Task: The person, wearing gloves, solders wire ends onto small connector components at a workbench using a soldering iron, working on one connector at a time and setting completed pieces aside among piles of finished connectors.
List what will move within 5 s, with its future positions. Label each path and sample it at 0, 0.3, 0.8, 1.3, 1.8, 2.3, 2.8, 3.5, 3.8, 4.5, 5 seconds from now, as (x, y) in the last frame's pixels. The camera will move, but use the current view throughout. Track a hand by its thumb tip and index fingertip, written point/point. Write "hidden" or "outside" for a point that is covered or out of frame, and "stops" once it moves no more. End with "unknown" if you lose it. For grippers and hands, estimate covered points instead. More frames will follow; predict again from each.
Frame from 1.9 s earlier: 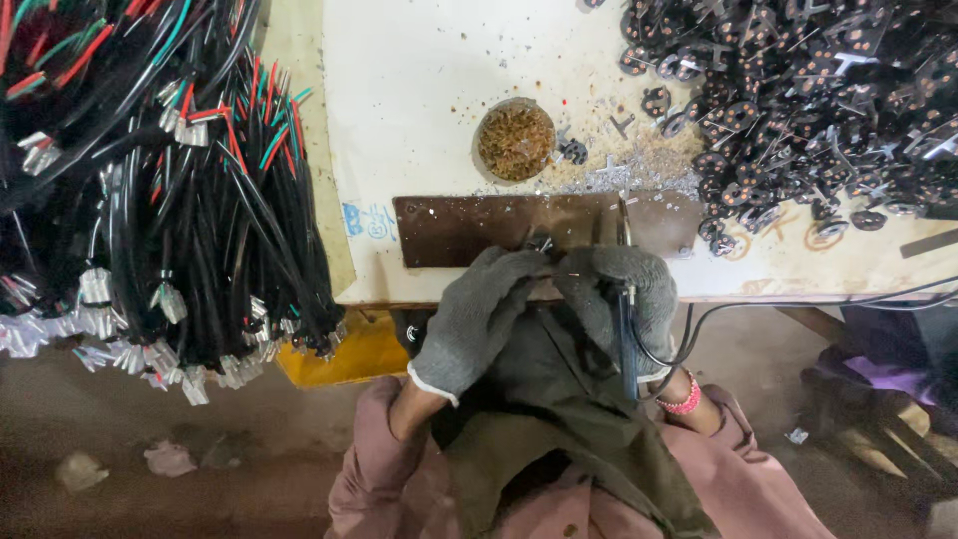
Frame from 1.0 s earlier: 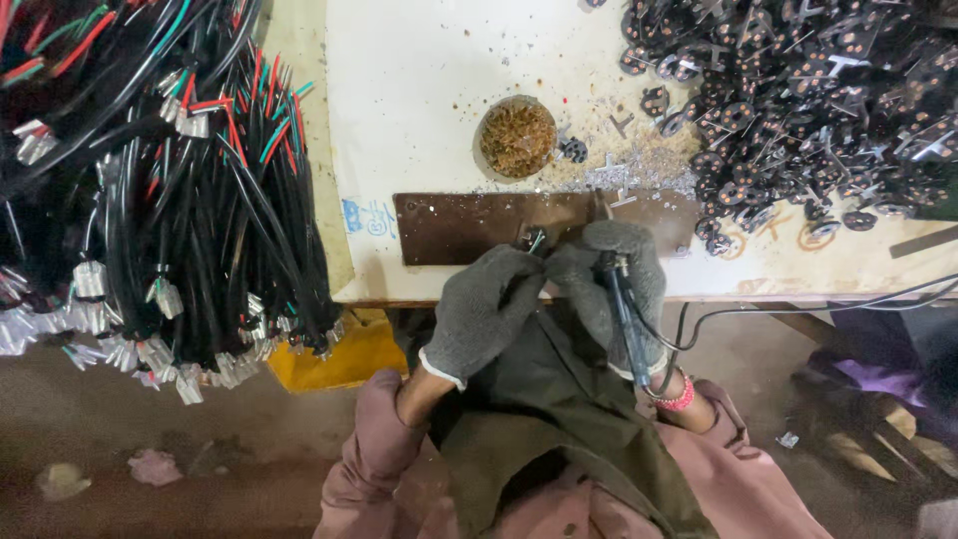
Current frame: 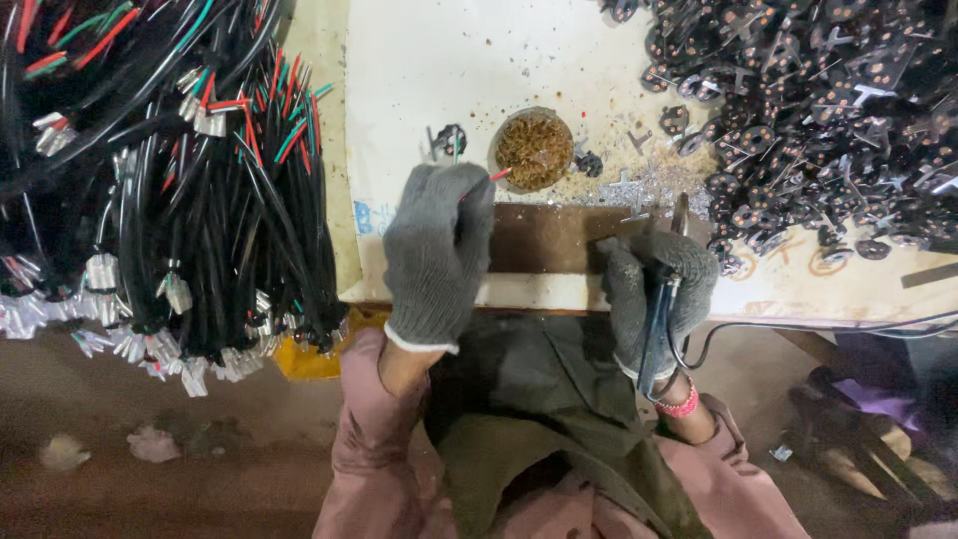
blue-handled soldering iron: (665, 296) (650, 305) (608, 296) (607, 294) (613, 291) (629, 337) (611, 340) (618, 334) (626, 329) (639, 322) (723, 205)
black cable with red and green leads and round connector: (452, 156) (470, 213) (551, 263) (546, 251) (546, 252) stops
left hand: (489, 185)/(480, 181) (496, 243)/(488, 236) (541, 295)/(540, 277) (539, 274)/(537, 254) (539, 265)/(535, 249) (539, 265)/(536, 249) (547, 272)/(545, 255) (546, 270)/(541, 251) (544, 272)/(540, 257) (547, 264)/(540, 250) (541, 261)/(542, 251)
right hand: (615, 257)/(647, 249) (618, 257)/(638, 248) (577, 279)/(578, 256) (560, 277)/(580, 251) (565, 269)/(580, 237) (591, 293)/(601, 273) (589, 313)/(590, 307) (580, 316)/(590, 296) (583, 314)/(589, 306) (584, 293)/(600, 280) (676, 204)/(704, 195)

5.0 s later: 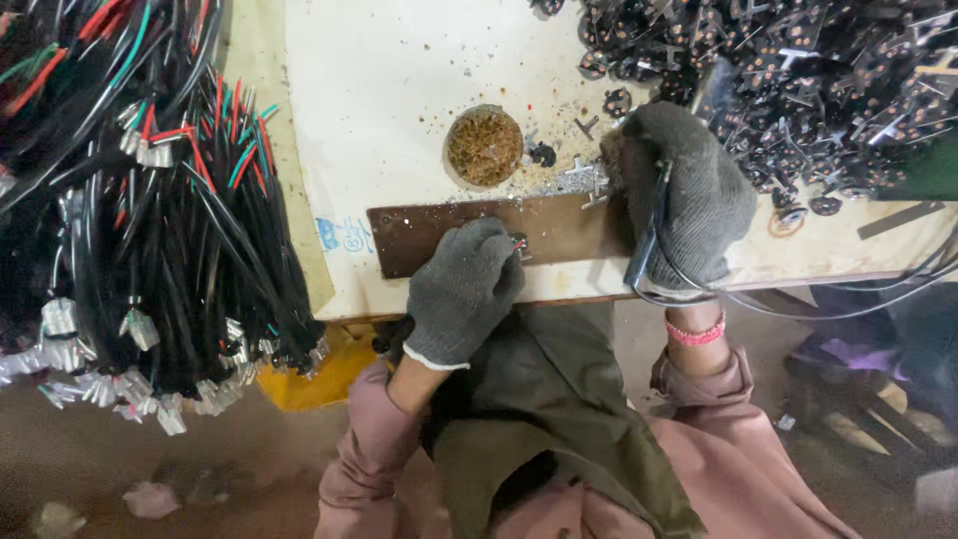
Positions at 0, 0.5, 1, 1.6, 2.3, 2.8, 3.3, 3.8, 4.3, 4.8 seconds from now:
blue-handled soldering iron: (671, 180) (665, 208) (610, 262) (638, 278) (608, 280) (625, 268) (589, 271) (625, 228) (606, 273) (601, 265)
black cable with red and green leads and round connector: (519, 246) (480, 240) (484, 237) (488, 240) (485, 241) (503, 243) (499, 269) hidden hidden hidden
small round black connector: hidden (620, 152) (564, 226) (560, 239) (567, 229) (546, 226) stops
left hand: (509, 256)/(507, 246) (473, 243)/(469, 244) (476, 247)/(472, 245) (480, 249)/(475, 243) (479, 253)/(472, 246) (496, 253)/(490, 250) (484, 294)/(466, 265) (669, 390)/(696, 347) (248, 273)/(210, 256) (270, 271)/(232, 261)
right hand: (628, 184)/(652, 172) (624, 183)/(644, 169) (563, 235)/(589, 209) (589, 244)/(616, 218) (595, 256)/(575, 224) (581, 263)/(582, 235) (541, 262)/(567, 237) (587, 241)/(614, 218) (562, 244)/(581, 226) (561, 239)/(580, 221)

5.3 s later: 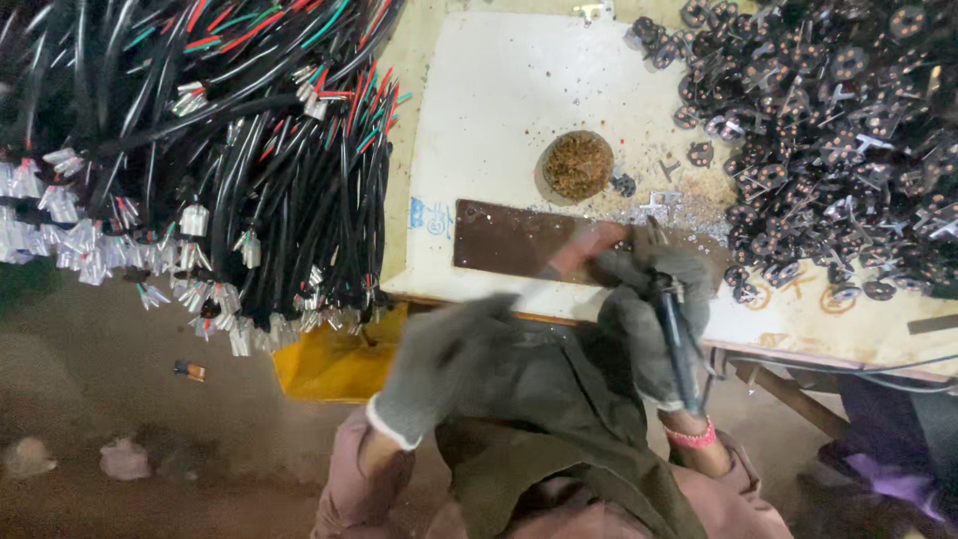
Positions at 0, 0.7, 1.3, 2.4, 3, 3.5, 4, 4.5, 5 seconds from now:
blue-handled soldering iron: (672, 317) (638, 343) (646, 339) (645, 344) (661, 356) (658, 340) (674, 338) (651, 313) (630, 311)
small round black connector: (620, 254) (620, 254) (620, 254) (620, 254) (620, 254) (620, 254) (620, 254) (621, 255) (595, 261)
black cable with red and green leads: (539, 279) (557, 304) (561, 312) (569, 327) (581, 332) (583, 322) (594, 319) (545, 208) (575, 270)
left hand: (485, 332)/(497, 300) (544, 319)/(543, 309) (548, 327)/(547, 308) (561, 338)/(559, 323) (570, 343)/(575, 337) (572, 333)/(571, 318) (582, 329)/(583, 319) (560, 199)/(551, 191) (568, 282)/(568, 266)
right hand: (631, 289)/(621, 293) (599, 320)/(603, 302) (578, 327)/(604, 301) (582, 337)/(612, 294) (613, 331)/(618, 317) (593, 326)/(627, 292) (610, 314)/(652, 295) (605, 281)/(641, 270) (593, 295)/(619, 269)

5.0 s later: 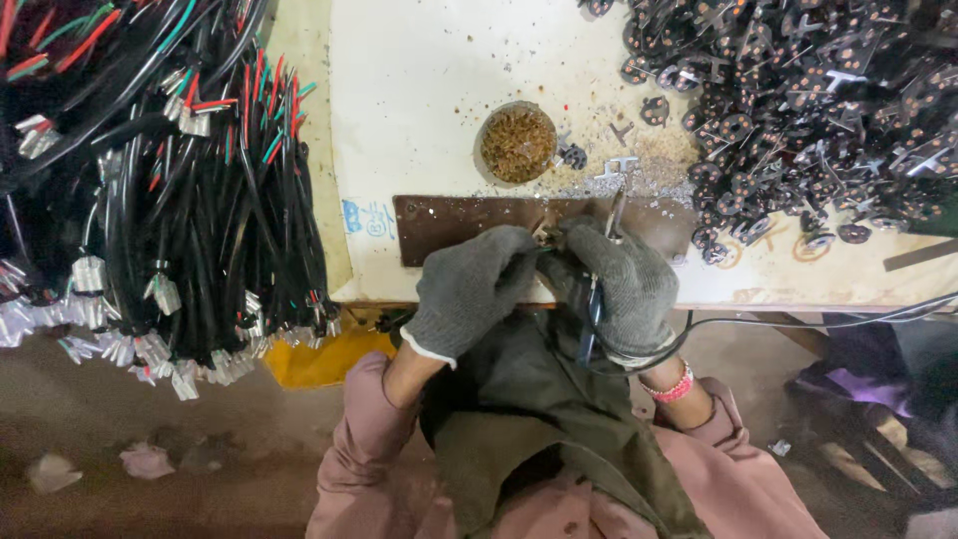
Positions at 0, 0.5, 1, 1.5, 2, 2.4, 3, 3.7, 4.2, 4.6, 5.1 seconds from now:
blue-handled soldering iron: (597, 280) (621, 319) (617, 323) (620, 316) (622, 322) (601, 333) (630, 319) (673, 296) (674, 349) (629, 288) (565, 324)
black cable with red and green leads: (534, 244) (539, 243) (546, 248) (545, 245) (545, 248) (545, 250) (545, 251) (539, 256) (523, 270) (527, 267) (519, 262)
left hand: (528, 258)/(527, 242) (538, 259)/(536, 244) (548, 261)/(544, 241) (549, 259)/(541, 244) (550, 263)/(544, 239) (549, 258)/(545, 247) (549, 258)/(544, 248) (552, 254)/(537, 252) (537, 267)/(523, 264) (535, 268)/(525, 262) (537, 255)/(520, 253)
right hand: (558, 267)/(582, 237) (588, 309)/(595, 289) (584, 302)/(591, 282) (588, 294)/(593, 277) (583, 306)/(590, 285) (576, 315)/(578, 299) (584, 295)/(589, 278) (650, 272)/(633, 253) (630, 296)/(631, 274) (601, 255)/(611, 236) (555, 307)/(553, 285)

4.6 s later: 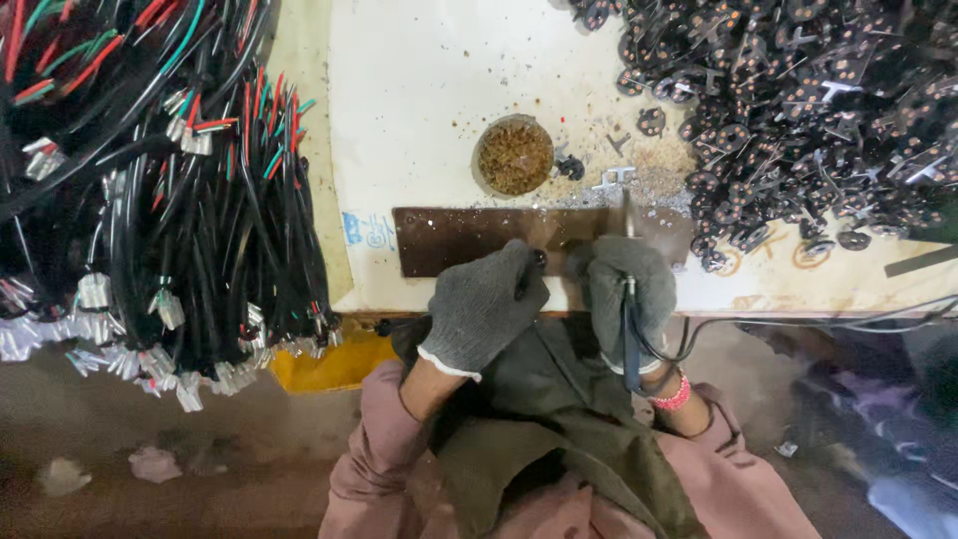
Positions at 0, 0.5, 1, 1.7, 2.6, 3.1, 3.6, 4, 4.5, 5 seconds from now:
blue-handled soldering iron: (629, 295) (565, 331) (621, 316) (628, 316) (617, 312) (601, 302) (597, 303) (636, 299) (622, 300) (592, 301)
small round black connector: (539, 259) (537, 250) (534, 250) (529, 260) (526, 250) (521, 256) (520, 249) (443, 193) (447, 175) (541, 260)
black cable with red and green leads: (527, 274) (519, 269) (529, 263) (541, 288) (538, 276) (525, 278) (525, 276) (456, 213) (447, 216) (536, 282)
left hand: (535, 275)/(525, 269) (537, 263)/(520, 260) (535, 273)/(514, 272) (535, 309)/(534, 292) (533, 291)/(531, 280) (527, 291)/(526, 285) (523, 288)/(520, 285) (473, 233)/(470, 229) (470, 215)/(468, 211) (531, 295)/(540, 283)
right hand: (600, 262)/(609, 243) (556, 313)/(553, 292) (564, 301)/(589, 280) (563, 297)/(599, 260) (557, 288)/(590, 252) (545, 288)/(566, 271) (539, 285)/(554, 282) (581, 271)/(602, 257) (574, 268)/(600, 255) (554, 290)/(566, 257)

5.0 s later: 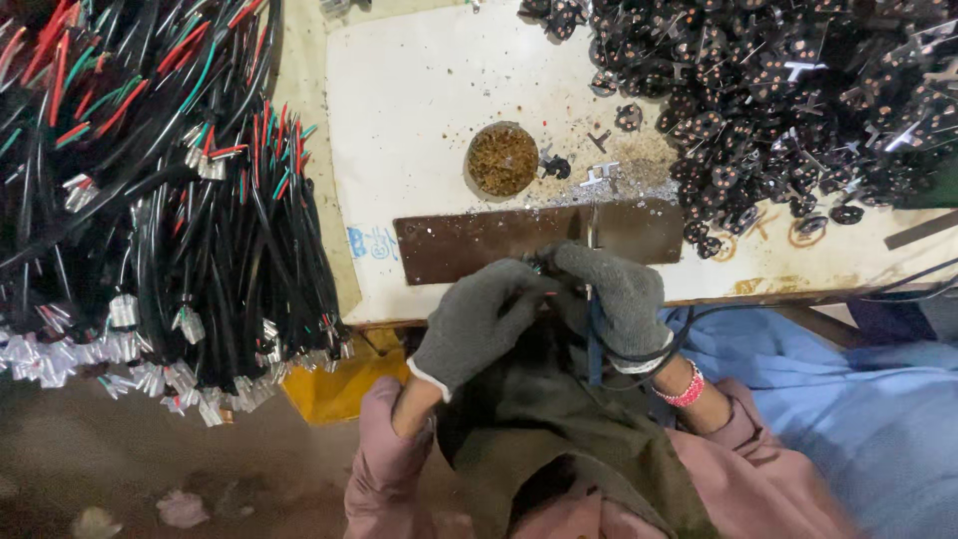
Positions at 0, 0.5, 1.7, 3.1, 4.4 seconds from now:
blue-handled soldering iron: (593, 299) (584, 301) (620, 330) (623, 337) (649, 308)
black cable with red and green leads: (536, 284) (534, 274) (534, 264) (535, 271) (536, 263)
left hand: (532, 297)/(540, 285) (530, 274)/(524, 272) (532, 273)/(524, 260) (538, 282)/(531, 265) (536, 262)/(532, 258)
right hand: (555, 292)/(562, 258) (546, 290)/(553, 260) (586, 320)/(587, 292) (596, 320)/(597, 304) (624, 293)/(626, 269)

